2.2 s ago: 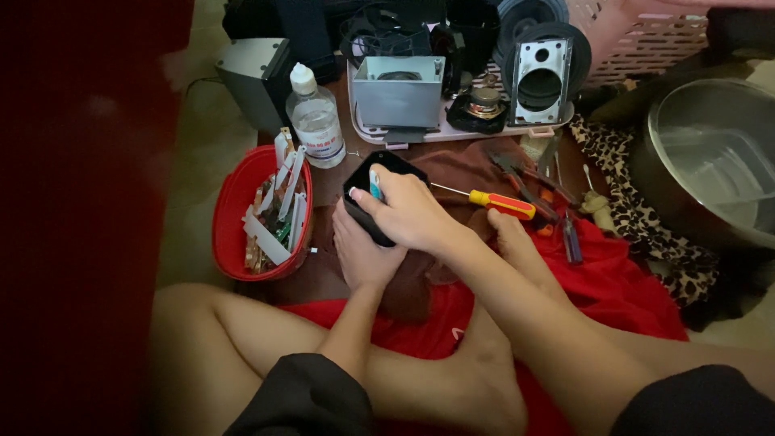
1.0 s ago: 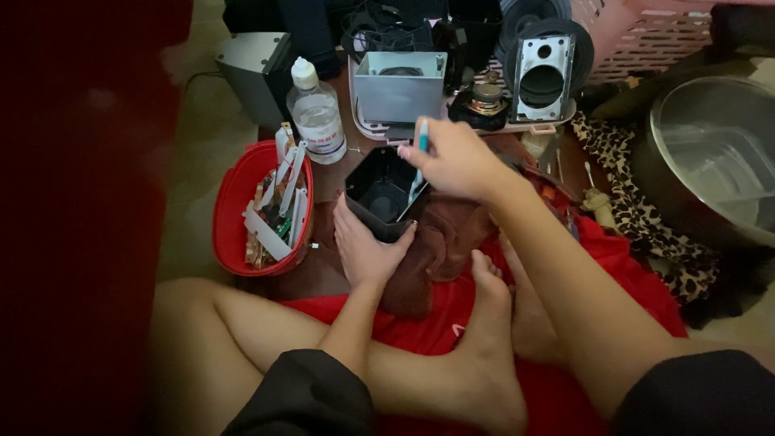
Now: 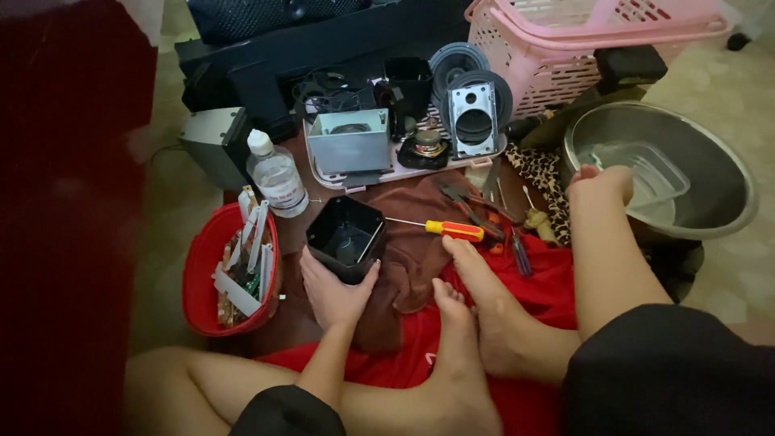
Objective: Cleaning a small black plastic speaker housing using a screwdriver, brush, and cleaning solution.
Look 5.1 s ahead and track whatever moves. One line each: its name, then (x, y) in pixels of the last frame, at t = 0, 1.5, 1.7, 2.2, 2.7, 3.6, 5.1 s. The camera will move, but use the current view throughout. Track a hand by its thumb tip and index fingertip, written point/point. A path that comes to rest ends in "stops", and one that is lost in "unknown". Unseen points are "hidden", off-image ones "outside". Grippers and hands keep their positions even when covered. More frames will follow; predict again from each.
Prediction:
black plastic speaker housing: (346, 239) (346, 243) (346, 243) (348, 246) (345, 240) (422, 205) (380, 227)
teal and white toothbrush: (596, 162) (621, 185) stops
yellow and red screwdriver: (447, 229) (456, 211) (525, 196) (539, 218) (530, 229) stops
brown cloth: (409, 248) (409, 248) (409, 248) (409, 248) (409, 248) (409, 248) (404, 266)
left hand: (375, 265)/(309, 244) (378, 274)/(308, 248) (376, 274)/(308, 249) (374, 273)/(307, 250) (379, 273)/(308, 245) (340, 298)/(293, 311) (378, 279)/(385, 250)
right hand: (618, 177)/(607, 165) (462, 226)/(467, 209) (524, 211)/(539, 202) (530, 222)/(552, 221) (426, 181)/(433, 183) (452, 196)/(460, 187) (412, 212)/(421, 217)

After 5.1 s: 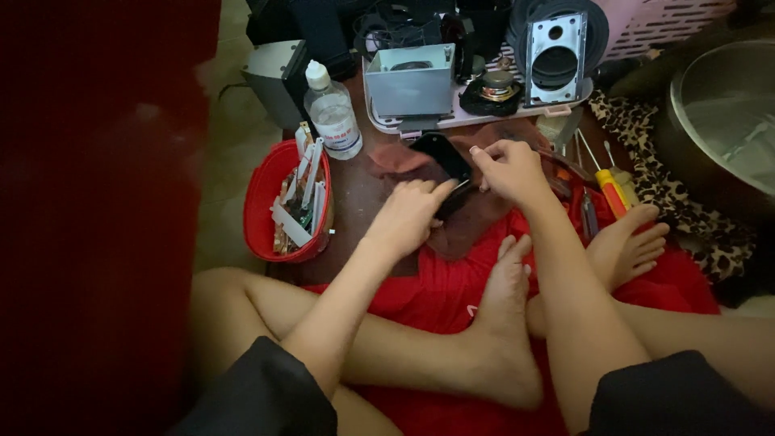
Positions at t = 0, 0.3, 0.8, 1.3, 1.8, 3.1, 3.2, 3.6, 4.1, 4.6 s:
black plastic speaker housing: (438, 170) (447, 165) (447, 169) (436, 165) (403, 161) (443, 163) (443, 164) (450, 166) (483, 177) (480, 183)
brown cloth: (460, 212) (472, 212) (453, 221) (445, 212) (450, 206) (455, 203) (453, 205) (460, 206) (501, 216) (496, 228)
left hand: (431, 223)/(441, 193) (453, 211)/(459, 183) (454, 209)/(409, 121) (423, 205)/(403, 136) (418, 191)/(363, 159) (453, 197)/(407, 150) (455, 196)/(406, 149) (450, 211)/(418, 142) (499, 243)/(498, 150) (493, 241)/(485, 145)
right hand: (476, 155)/(484, 163) (474, 152)/(476, 173) (493, 204)/(508, 223) (498, 203)/(502, 206) (521, 201)/(532, 200) (473, 138)/(478, 144) (467, 145)/(476, 155) (471, 166)/(484, 168) (517, 195)/(517, 191) (522, 184)/(529, 176)

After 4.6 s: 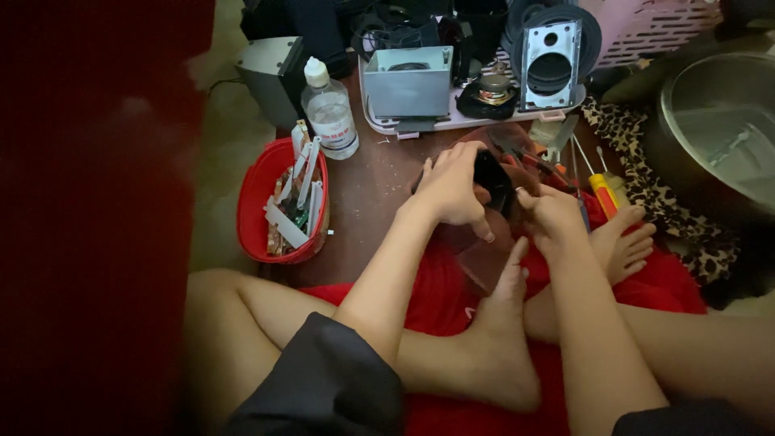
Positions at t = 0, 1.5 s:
right hand: (514, 187)/(520, 179) (494, 190)/(490, 189)

